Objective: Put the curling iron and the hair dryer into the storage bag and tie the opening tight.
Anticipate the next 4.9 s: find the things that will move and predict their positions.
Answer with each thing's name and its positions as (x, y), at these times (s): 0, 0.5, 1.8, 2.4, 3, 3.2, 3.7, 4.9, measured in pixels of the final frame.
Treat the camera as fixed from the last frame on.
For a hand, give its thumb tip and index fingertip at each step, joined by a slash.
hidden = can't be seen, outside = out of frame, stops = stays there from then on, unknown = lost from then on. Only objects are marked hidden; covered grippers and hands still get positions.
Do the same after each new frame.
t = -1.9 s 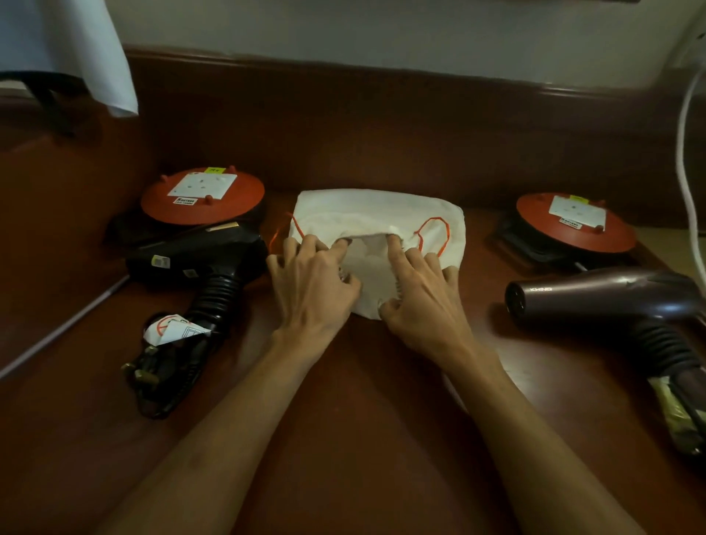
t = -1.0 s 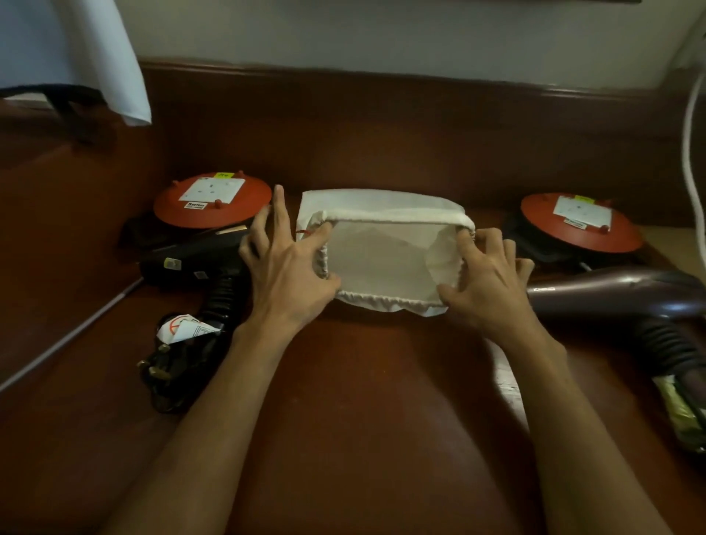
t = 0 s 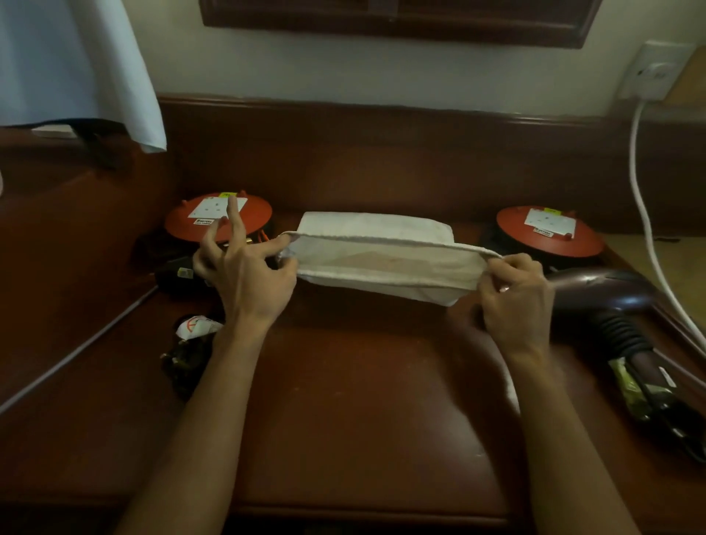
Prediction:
white drawstring bag with orange cords: (382, 254) (394, 302) (394, 311) (452, 386) (470, 382) (479, 364) (503, 366) (422, 315)
metallic purple hair dryer: (607, 303) (607, 303) (478, 333) (463, 311) (467, 265) (465, 269) (466, 278) hidden
left hand: (286, 260)/(288, 240) (306, 319)/(311, 321) (463, 260)/(458, 263) (508, 272)/(507, 280) (504, 228)/(498, 226) (513, 217)/(510, 218) (512, 230)/(508, 228) (394, 318)/(370, 277)
right hand: (486, 273)/(483, 264) (488, 353)/(489, 352) (548, 423)/(542, 335) (463, 380)/(488, 311) (443, 336)/(456, 275) (480, 362)/(475, 292) (493, 325)/(492, 297) (449, 293)/(438, 257)

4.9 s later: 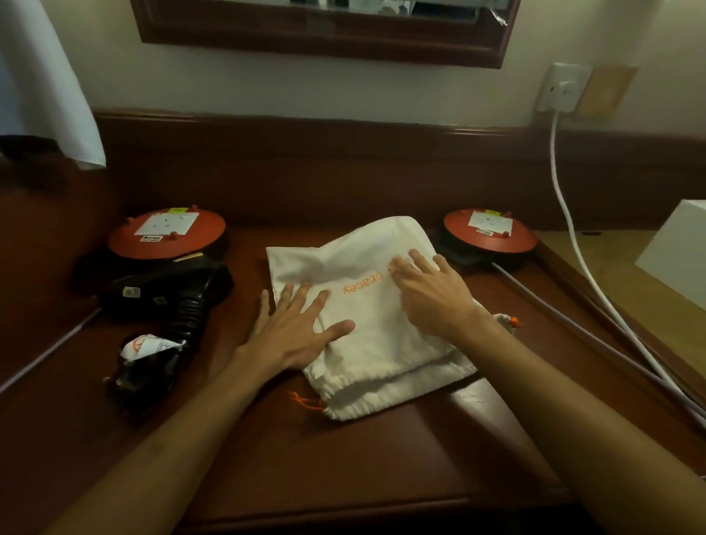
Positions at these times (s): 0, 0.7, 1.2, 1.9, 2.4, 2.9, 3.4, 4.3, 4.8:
white drawstring bag with orange cords: (370, 314) (367, 311) (355, 303) (352, 318) (352, 318) (352, 318) (339, 305) (378, 287) (388, 286)
black hair dryer with coiled cord: (182, 304) (182, 304) (182, 304) (166, 290) (290, 252) (430, 284) (421, 322) (370, 351) (338, 288)
left hand: (350, 321)/(326, 284) (342, 318)/(321, 282) (336, 330)/(320, 291) (206, 338)/(191, 288) (298, 291)/(269, 227) (407, 317)/(403, 278) (328, 313)/(314, 320) (314, 240)/(309, 240) (329, 249)/(324, 242)
right hand: (401, 294)/(389, 260) (404, 297)/(399, 280) (400, 316)/(407, 280) (365, 329)/(374, 311) (351, 324)/(337, 315) (446, 300)/(415, 289) (449, 362)/(420, 340) (395, 412)/(393, 332) (331, 320)/(346, 275)

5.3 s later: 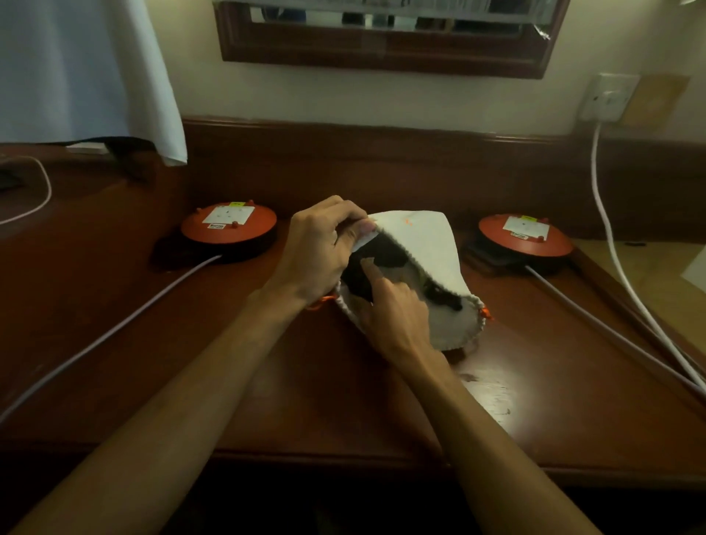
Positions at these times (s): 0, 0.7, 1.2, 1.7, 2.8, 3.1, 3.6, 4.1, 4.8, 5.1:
white drawstring bag with orange cords: (414, 270) (413, 267) (392, 273) (380, 270) (383, 253) (391, 204) (400, 211) (407, 213) (407, 227) (406, 230)
black hair dryer with coiled cord: (366, 269) (372, 303) hidden hidden hidden hidden hidden hidden hidden hidden
left hand: (370, 222)/(366, 220) (391, 255)/(387, 252) (372, 324)/(371, 300) (299, 315)/(294, 292) (335, 282)/(328, 277) (363, 128)/(353, 111) (380, 71)/(364, 61) (342, 77)/(330, 86) (268, 80)/(253, 88) (268, 101)/(257, 107)
right hand: (349, 293)/(364, 256) (363, 326)/(376, 290) (462, 318)/(470, 287) (485, 334)/(480, 327) (434, 290)/(438, 308) (480, 138)/(481, 144) (490, 74)/(495, 72) (518, 74)/(514, 87) (554, 92)/(558, 119) (542, 121)/(549, 145)

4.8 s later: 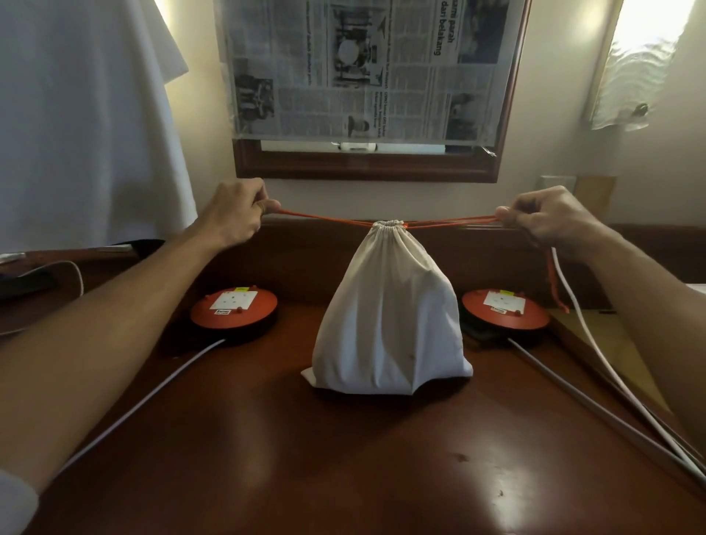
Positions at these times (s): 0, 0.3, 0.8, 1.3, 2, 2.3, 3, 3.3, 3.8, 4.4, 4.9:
white drawstring bag with orange cords: (389, 318) (389, 319) (390, 343) (394, 341) (390, 339) (388, 339) (404, 389) (393, 415) (402, 386) (404, 368) (398, 364)
left hand: (274, 204)/(263, 210) (274, 217)/(265, 221) (385, 269)/(393, 259) (390, 258)/(373, 259) (401, 260)/(374, 273) (357, 253)/(337, 271) (365, 395)/(352, 419) (347, 492)/(329, 523) (391, 414)/(389, 372) (395, 409)/(350, 364) (382, 391)/(344, 352)
right hand: (496, 208)/(504, 227) (491, 228)/(501, 245) (412, 281)/(411, 275) (429, 254)/(434, 275) (426, 228)/(434, 250) (435, 248)/(445, 262) (435, 391)/(433, 421) (421, 459)/(405, 420) (401, 422)/(415, 395) (395, 420)/(407, 389) (388, 414)/(395, 387)

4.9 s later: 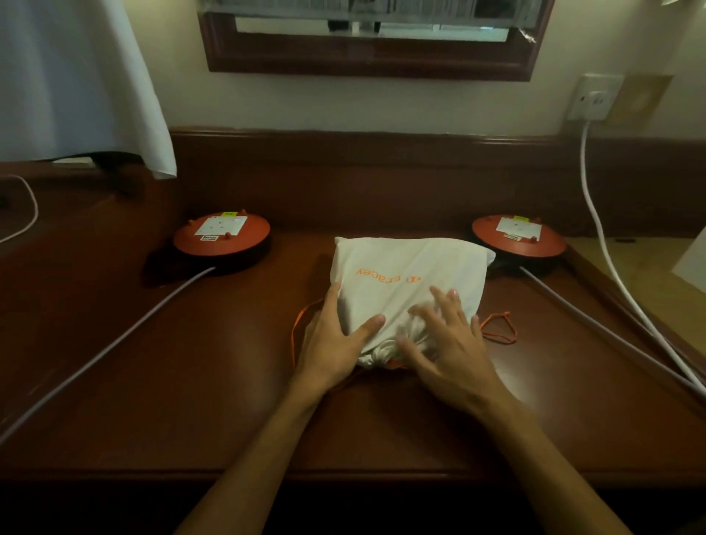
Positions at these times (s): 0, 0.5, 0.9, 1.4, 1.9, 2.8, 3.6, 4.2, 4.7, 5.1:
white drawstring bag with orange cords: (406, 291) (408, 290) (410, 289) (409, 311) (407, 302) (376, 254) (376, 254) stops
left hand: (388, 319)/(345, 279) (373, 330)/(333, 269) (375, 313)/(343, 274) (399, 250)/(384, 242) (404, 274)/(386, 239) (363, 249)/(349, 225) (247, 294)/(245, 301) (303, 301)/(291, 292) (265, 333)/(255, 321) (218, 216)/(212, 214)
right hand: (394, 342)/(401, 315) (400, 360)/(401, 339) (407, 355)/(396, 338) (424, 253)/(436, 241) (404, 274)/(414, 245) (391, 243)/(403, 220) (457, 297)/(461, 295) (586, 252)/(577, 262) (599, 267)/(608, 258) (588, 269)/(591, 258)

